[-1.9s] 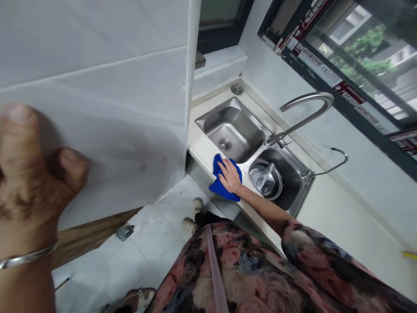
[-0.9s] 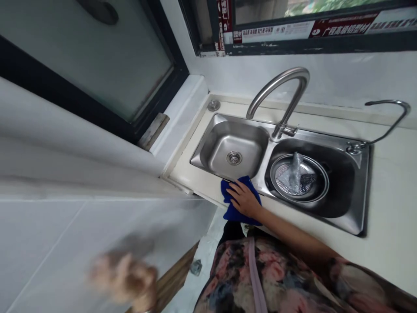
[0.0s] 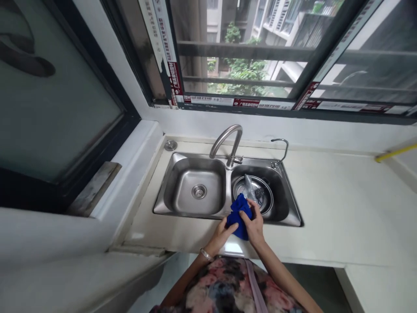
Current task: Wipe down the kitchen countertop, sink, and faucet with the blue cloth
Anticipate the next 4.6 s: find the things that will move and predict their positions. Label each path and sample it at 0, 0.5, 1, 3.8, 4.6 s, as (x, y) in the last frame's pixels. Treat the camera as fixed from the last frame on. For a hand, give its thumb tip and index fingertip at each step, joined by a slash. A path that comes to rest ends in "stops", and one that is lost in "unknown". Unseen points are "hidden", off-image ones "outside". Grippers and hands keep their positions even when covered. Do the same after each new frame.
blue cloth: (239, 217) (215, 195) (207, 139) (215, 150) (258, 151)
left hand: (237, 224)/(236, 215) (213, 185)/(210, 185) (205, 132)/(202, 133) (215, 153)/(212, 154) (260, 148)/(253, 144)
right hand: (242, 211)/(246, 201) (269, 228)/(271, 221) (274, 241)/(275, 231) (275, 239)/(276, 226) (323, 238)/(320, 233)

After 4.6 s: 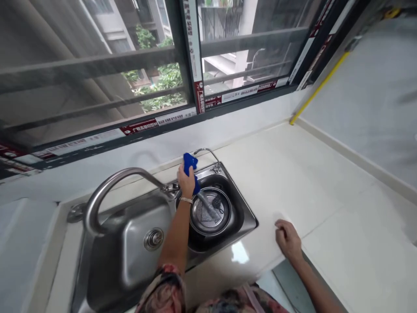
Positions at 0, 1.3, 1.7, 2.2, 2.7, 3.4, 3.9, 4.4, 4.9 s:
blue cloth: (191, 170) (208, 159) (216, 157) (206, 159) (187, 166) (201, 168) (211, 172) (215, 170) (224, 178)
left hand: (190, 168)/(184, 164) (211, 163)/(211, 158) (216, 159)/(217, 154) (204, 163)/(204, 156) (186, 171)/(183, 165) (201, 179)/(198, 171) (211, 176)/(212, 169) (218, 180)/(216, 173) (228, 184)/(228, 177)

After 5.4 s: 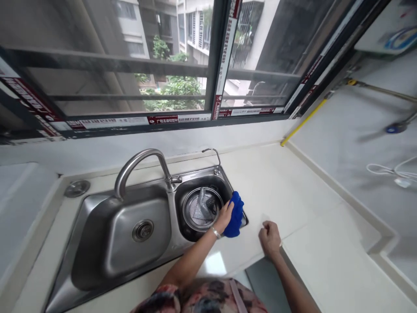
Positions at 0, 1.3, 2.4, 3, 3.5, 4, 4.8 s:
blue cloth: (235, 214) (236, 183) (226, 166) (239, 195) (239, 190) (224, 166) (230, 173)
left hand: (232, 202)/(235, 198) (154, 281)/(151, 275) (152, 283)/(150, 276) (155, 282)/(153, 273) (154, 284)/(151, 276) unknown
right hand: (265, 228)/(264, 225) (236, 185)/(234, 179) (229, 169)/(224, 167) (243, 199)/(235, 194) (236, 186)/(235, 182) (223, 160)/(222, 157) (229, 172)/(230, 170)

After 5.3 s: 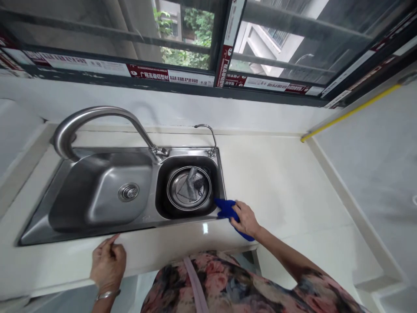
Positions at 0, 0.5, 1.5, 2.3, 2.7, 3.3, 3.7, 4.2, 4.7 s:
blue cloth: (232, 216) (223, 174) (218, 144) (221, 161) (228, 192) (260, 209) (243, 174) (227, 205) (241, 208)
right hand: (232, 215)/(230, 207) (222, 169)/(225, 165) (220, 143)/(220, 134) (217, 163)/(217, 158) (226, 192)/(222, 182) (260, 202)/(264, 198) (241, 175)/(246, 172) (223, 204)/(224, 195) (247, 199)/(241, 195)

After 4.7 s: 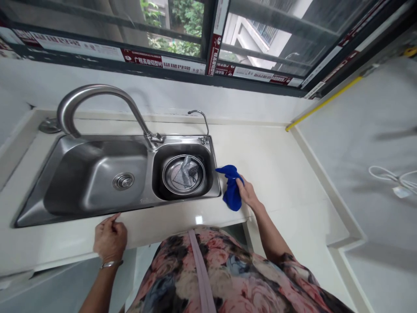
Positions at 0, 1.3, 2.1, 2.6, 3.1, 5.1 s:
blue cloth: (231, 186) (247, 188) (231, 149) (233, 138) (227, 161) (220, 144)
right hand: (237, 177)/(232, 175) (237, 192)/(241, 180) (223, 151)/(225, 143) (224, 140)/(227, 132) (220, 173)/(216, 163) (211, 150)/(211, 142)

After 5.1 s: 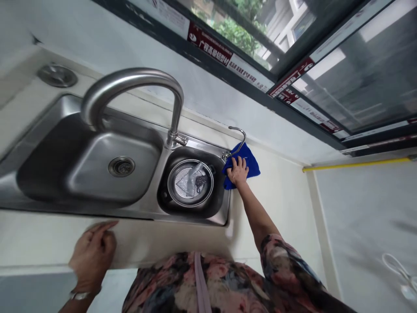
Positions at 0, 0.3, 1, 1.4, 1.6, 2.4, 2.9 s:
blue cloth: (241, 164) (240, 178) (270, 214) (284, 241) (269, 247) (251, 175) (280, 183)
left hand: (109, 233)/(115, 223) (104, 230)/(110, 221) (119, 219)/(111, 210) (218, 214)/(222, 209) (230, 213)/(235, 201) (226, 213)/(229, 199) (224, 213)/(227, 199)
right hand: (230, 168)/(232, 158) (229, 184)/(229, 174) (264, 215)/(267, 207) (274, 237)/(279, 231) (257, 241)/(262, 232) (243, 173)/(246, 164) (275, 178)/(278, 173)

